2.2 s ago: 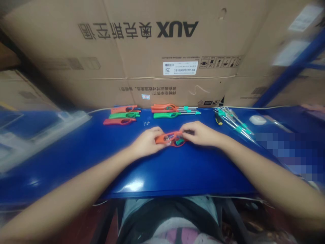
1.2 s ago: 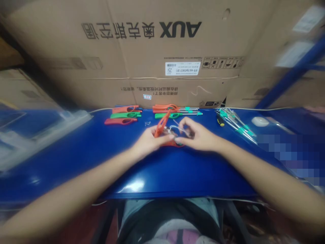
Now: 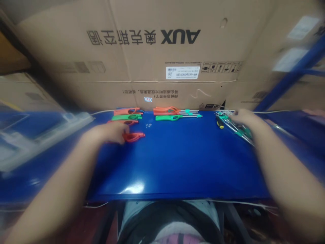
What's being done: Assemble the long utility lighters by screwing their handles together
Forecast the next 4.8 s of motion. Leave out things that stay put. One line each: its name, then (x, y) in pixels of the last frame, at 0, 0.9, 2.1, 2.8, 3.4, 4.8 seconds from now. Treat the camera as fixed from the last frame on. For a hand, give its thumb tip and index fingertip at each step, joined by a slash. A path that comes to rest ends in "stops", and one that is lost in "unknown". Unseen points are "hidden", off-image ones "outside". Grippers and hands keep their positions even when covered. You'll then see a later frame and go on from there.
orange lighter handle: (130, 137) (117, 129) stops
green lighter handle: (168, 118) (167, 118) (172, 146) (171, 133) (164, 135) (159, 125)
metal lighter tube assembly: (190, 116) (191, 116) hidden (191, 135) stops
left hand: (120, 143)/(124, 141) (136, 129)/(135, 122) (171, 150)/(173, 145) (169, 136)/(169, 131) (168, 145)/(165, 137) (173, 137)/(169, 134)
right hand: (226, 117)/(231, 121) (176, 132)/(172, 120) (175, 152)/(180, 145) (178, 139)/(181, 139) (179, 138)/(180, 140) (178, 137)/(179, 142)

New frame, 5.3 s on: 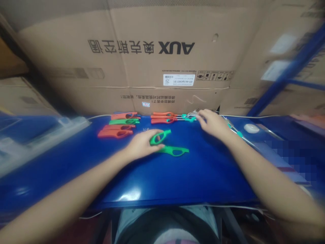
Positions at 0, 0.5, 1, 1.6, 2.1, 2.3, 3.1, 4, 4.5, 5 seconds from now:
green lighter handle: (159, 138) (161, 144) (171, 144) (171, 152) (144, 137) (127, 121) (123, 122) stops
metal lighter tube assembly: (202, 117) (224, 123) hidden hidden hidden hidden hidden hidden hidden hidden
red lighter handle: (163, 121) (163, 121) (163, 121) (166, 124) (171, 127) (170, 127) (167, 144) (170, 143) (169, 136) (156, 124)
metal lighter tube assembly: (184, 119) (184, 119) (184, 119) (189, 126) (194, 132) (192, 133) (192, 139) (191, 137) (191, 136) (191, 139)
left hand: (165, 147)/(163, 135) (161, 151)/(164, 141) (165, 151)/(173, 141) (166, 156)/(174, 148) (136, 141)/(147, 128) (126, 127)/(129, 117) (165, 151)/(165, 143) (167, 148)/(168, 143) (165, 141)/(166, 138) (157, 128)/(158, 129)
right hand: (197, 117)/(197, 120) (218, 121)/(218, 119) (189, 124)/(188, 118) (190, 128)/(188, 127) (192, 134)/(191, 131) (188, 133)/(186, 133) (173, 149)/(174, 142) (173, 151)/(176, 143) (176, 138)/(181, 142) (177, 140)/(179, 145)

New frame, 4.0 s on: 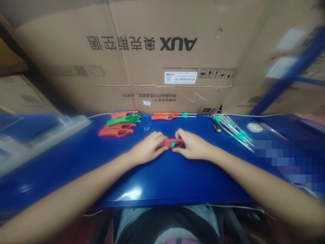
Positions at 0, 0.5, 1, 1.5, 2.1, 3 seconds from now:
red lighter handle: (171, 143) (170, 135) (157, 123) (165, 139) (163, 135) (164, 132)
metal lighter tube assembly: (194, 137) (193, 136) (193, 139) (189, 139) (186, 140) (183, 148)
left hand: (168, 148)/(170, 143) (166, 140)/(167, 137) (158, 127)/(159, 129) (166, 146)/(164, 142) (160, 138)/(157, 139) (170, 143)/(168, 138)
right hand: (175, 151)/(177, 142) (178, 137)/(182, 141) (179, 140)/(180, 144) (179, 141)/(181, 144) (182, 137)/(179, 141) (176, 143)/(171, 139)

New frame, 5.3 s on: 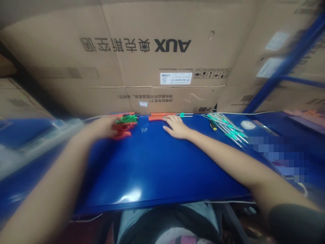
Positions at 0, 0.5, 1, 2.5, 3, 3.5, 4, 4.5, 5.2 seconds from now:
orange lighter handle: (160, 118) (162, 143) (167, 146) (167, 136) (152, 123) (162, 141) (144, 127) (157, 129) (162, 143)
metal lighter tube assembly: (183, 117) (193, 140) (196, 141) (190, 135) (191, 134) (190, 133) (194, 124) (179, 139) (225, 112)
left hand: (126, 126)/(123, 120) (161, 145)/(162, 144) (164, 150)/(167, 147) (164, 140)/(165, 137) (157, 130)/(153, 129) (160, 144)/(159, 144) (148, 132)/(142, 133) (171, 140)/(168, 136) (165, 148)/(163, 143)
right hand: (165, 127)/(164, 122) (167, 148)/(164, 144) (169, 153)/(174, 142) (175, 141)/(179, 143) (176, 138)/(180, 142) (176, 138)/(180, 142) (183, 125)/(189, 131) (168, 142)/(170, 149) (216, 110)/(215, 112)

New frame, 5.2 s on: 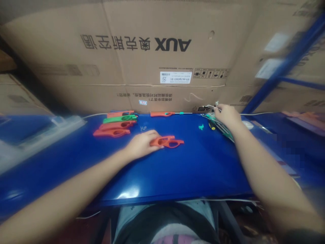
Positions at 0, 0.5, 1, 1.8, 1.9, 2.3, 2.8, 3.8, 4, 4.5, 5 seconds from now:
orange lighter handle: (161, 141) (158, 143) (163, 141) (161, 142) (160, 142) (161, 141) (167, 141) (168, 140) (168, 140) (170, 141) (170, 143)
left hand: (163, 147)/(161, 141) (154, 147)/(156, 142) (159, 147)/(165, 137) (154, 149)/(158, 136) (149, 150)/(154, 139) (147, 146)/(151, 141) (157, 142)/(160, 137) (160, 142)/(163, 136) (160, 144)/(163, 138) (162, 144)/(165, 138) (162, 144)/(165, 139)
right hand: (214, 110)/(214, 112) (208, 121)/(208, 117) (208, 114)/(205, 114) (183, 123)/(181, 119) (179, 122)/(177, 119) (174, 119)/(171, 116) (175, 120)/(174, 119) stops

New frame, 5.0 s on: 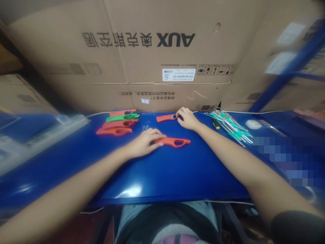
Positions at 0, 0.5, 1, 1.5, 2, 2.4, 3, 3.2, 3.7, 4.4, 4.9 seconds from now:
orange lighter handle: (172, 142) (150, 143) (117, 129) (118, 126) (118, 123) stops
orange utility lighter: (172, 117) (173, 124) (176, 138) (179, 139) (176, 143) (174, 149) (175, 149) (174, 149) (174, 149) (173, 148) (172, 142)
left hand: (164, 144)/(167, 138) (137, 146)/(143, 143) (108, 133)/(112, 129) unknown
right hand: (178, 119)/(176, 118) (175, 127)/(180, 126) (181, 143)/(180, 137) (183, 146)/(185, 139) (180, 149)/(181, 141) (176, 154)/(179, 147) (177, 153)/(179, 147) (177, 153)/(179, 146) (176, 155)/(179, 147) (175, 155)/(178, 147) (175, 149)/(175, 138)

